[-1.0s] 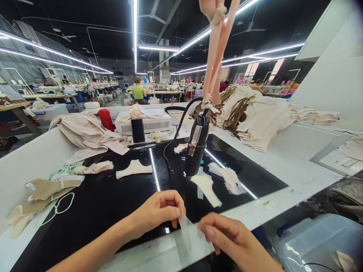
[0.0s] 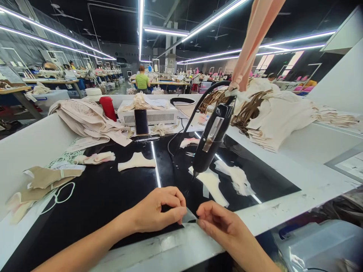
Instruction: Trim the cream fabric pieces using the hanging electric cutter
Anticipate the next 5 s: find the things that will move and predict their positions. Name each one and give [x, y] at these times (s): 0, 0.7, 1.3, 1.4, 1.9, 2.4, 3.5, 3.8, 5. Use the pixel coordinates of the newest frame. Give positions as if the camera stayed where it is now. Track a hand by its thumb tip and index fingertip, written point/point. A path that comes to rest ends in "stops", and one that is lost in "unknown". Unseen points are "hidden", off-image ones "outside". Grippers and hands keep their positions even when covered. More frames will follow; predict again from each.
translucent mesh fabric piece: [188, 218] [189, 214] [185, 211] [184, 209] [179, 203] stops
translucent mesh fabric piece: hidden hidden hidden hidden hidden [231, 173] [230, 172] [230, 172] [251, 166]
left hand: [187, 211]/[181, 227] [185, 222]/[184, 226] [184, 221]/[166, 229] [181, 217]/[167, 225] [172, 199]/[175, 202] [174, 199]/[180, 206] unknown
right hand: [196, 219]/[197, 221] [201, 218]/[198, 217] [205, 210]/[200, 212] [203, 210]/[198, 213] [217, 201]/[213, 203] [230, 171]/[229, 170] [227, 165]/[227, 162] [229, 163]/[229, 161] [252, 155]/[248, 153]

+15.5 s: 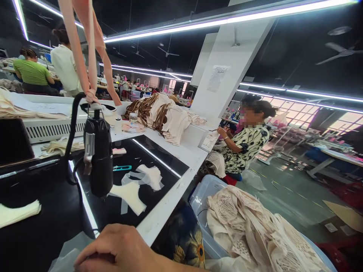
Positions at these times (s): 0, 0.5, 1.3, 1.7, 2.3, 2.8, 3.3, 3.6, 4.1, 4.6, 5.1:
translucent mesh fabric piece: [66, 261] [63, 270] [71, 262] [70, 262] [69, 263] [76, 257] [83, 253] [82, 253] [85, 255] [87, 254] [87, 253]
right hand: [75, 271]/[71, 261] [85, 254]/[74, 262] [100, 246]/[93, 245] [100, 244]/[92, 246] [93, 246]/[90, 250] [94, 245]/[91, 256] [102, 242]/[95, 257] [104, 240]/[92, 259] [108, 243]/[99, 259] [106, 244]/[102, 260] [104, 244]/[97, 260]

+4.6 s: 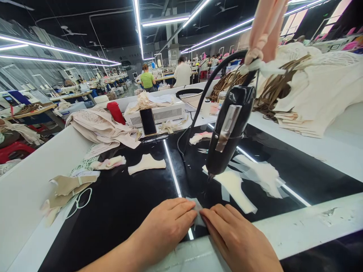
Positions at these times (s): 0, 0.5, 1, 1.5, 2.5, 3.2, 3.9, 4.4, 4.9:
black hanging electric cutter: [230, 129] [230, 129] [230, 129] [232, 136] [227, 150] [224, 147] [217, 147] [250, 147] [282, 163]
translucent mesh fabric piece: [198, 212] [199, 212] [206, 215] stops
left hand: [193, 221]/[198, 214] [193, 222]/[198, 215] [203, 235]/[199, 215] [207, 235]/[200, 217] [206, 233]/[201, 216] [205, 232]/[201, 215] [205, 233]/[200, 215] [197, 226]/[195, 209] [197, 222]/[199, 210]
right hand: [213, 215]/[207, 224] [213, 215]/[204, 221] [231, 187]/[241, 154] [206, 155]/[216, 126] [202, 162]/[215, 139] [198, 162]/[210, 141] [193, 160]/[204, 141] [218, 165]/[229, 147] [239, 178]/[250, 154]

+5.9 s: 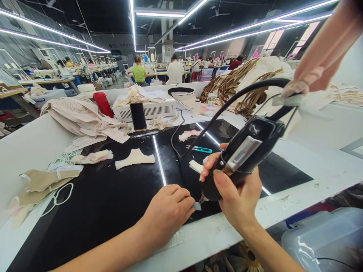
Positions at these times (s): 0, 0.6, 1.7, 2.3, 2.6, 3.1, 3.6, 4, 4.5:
black hanging electric cutter: [242, 156] [246, 156] [261, 155] [190, 161] [180, 159] [176, 159] [168, 159] [172, 160] [175, 159]
left hand: [196, 207]/[195, 206] [197, 214]/[199, 207] [188, 215]/[193, 205] [151, 221]/[154, 214] [149, 218]/[152, 215] [146, 227]/[153, 218] [146, 228]/[153, 218] [142, 225]/[148, 221] [143, 226]/[152, 216]
right hand: [210, 168]/[221, 154] [214, 168]/[222, 162] [222, 168]/[230, 147] [162, 179]/[174, 154] [152, 179]/[166, 155] [148, 179]/[162, 155] [142, 179]/[155, 156] [147, 179]/[158, 157] [150, 178]/[161, 155]

